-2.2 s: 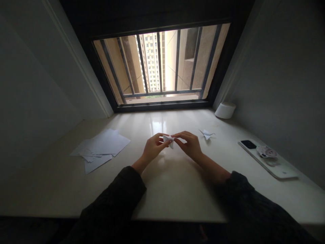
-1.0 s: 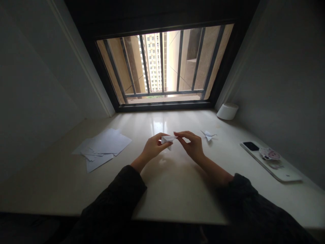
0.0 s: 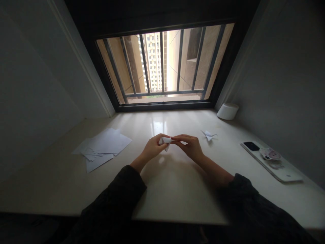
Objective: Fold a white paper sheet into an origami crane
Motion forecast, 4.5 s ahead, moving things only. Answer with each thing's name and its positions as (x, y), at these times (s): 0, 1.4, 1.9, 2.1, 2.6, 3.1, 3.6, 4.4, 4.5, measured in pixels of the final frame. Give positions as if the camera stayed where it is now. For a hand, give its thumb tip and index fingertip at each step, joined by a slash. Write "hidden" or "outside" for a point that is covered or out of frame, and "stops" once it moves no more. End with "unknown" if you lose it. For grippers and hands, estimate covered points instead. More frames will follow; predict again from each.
left hand: (169, 145)/(170, 138) (168, 143)/(168, 131) (167, 142)/(169, 133) (169, 142)/(171, 136) (166, 142)/(172, 133) (168, 142)/(171, 134) (170, 142)/(172, 137) (168, 140)/(170, 135) (168, 139)/(166, 129)

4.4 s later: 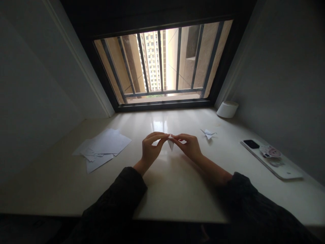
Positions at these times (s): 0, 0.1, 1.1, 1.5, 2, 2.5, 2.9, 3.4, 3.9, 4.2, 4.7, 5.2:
left hand: (167, 139)/(169, 134) (168, 139)/(166, 129) (169, 139)/(171, 139) (169, 139)/(172, 136) (170, 140)/(171, 138) (169, 140)/(168, 137) (169, 140)/(169, 138) (171, 140)/(168, 134) (172, 140)/(173, 139) (171, 139)/(172, 141) (168, 137)/(170, 137) (166, 136)/(169, 135)
right hand: (173, 140)/(171, 137) (173, 139)/(172, 135) (174, 139)/(170, 133) (173, 141)/(166, 135) (173, 141)/(171, 137) (174, 141)/(173, 137) (174, 142)/(173, 138) (176, 138)/(174, 133) (174, 141)/(172, 136) (173, 141)/(171, 137) (172, 142)/(172, 147) (170, 144)/(169, 149)

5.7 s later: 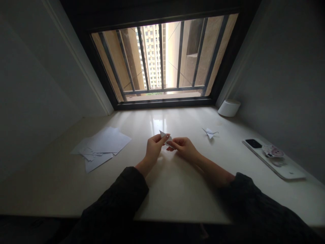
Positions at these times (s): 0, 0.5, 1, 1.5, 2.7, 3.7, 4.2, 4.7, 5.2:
left hand: (169, 136)/(170, 136) (163, 132)/(165, 133) (156, 128)/(159, 128) (166, 134)/(167, 139) (168, 135)/(172, 138) (165, 133)/(167, 135) (166, 134)/(168, 136) (165, 133)/(167, 135) (162, 131)/(163, 130)
right hand: (168, 142)/(167, 147) (168, 143)/(167, 147) (169, 141)/(169, 148) (167, 143)/(166, 148) (173, 136)/(170, 131) (173, 135)/(171, 137) (173, 137)/(173, 132) (169, 143)/(171, 131) (172, 139)/(169, 139)

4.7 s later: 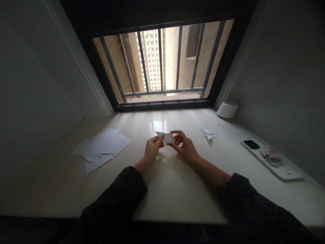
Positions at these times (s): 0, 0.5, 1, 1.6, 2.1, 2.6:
partly folded white paper crane: (167, 138) (164, 135) (163, 133) (166, 134) (166, 136) (168, 140)
left hand: (165, 135)/(167, 137) (162, 133)/(163, 132) (168, 137)/(165, 130) (169, 139)/(167, 131) (168, 139)/(167, 132) (171, 142)/(170, 139)
right hand: (169, 144)/(171, 133) (172, 141)/(169, 141) (170, 142)/(170, 142) (169, 141)/(170, 142) (173, 140)/(171, 138) (172, 142)/(167, 137)

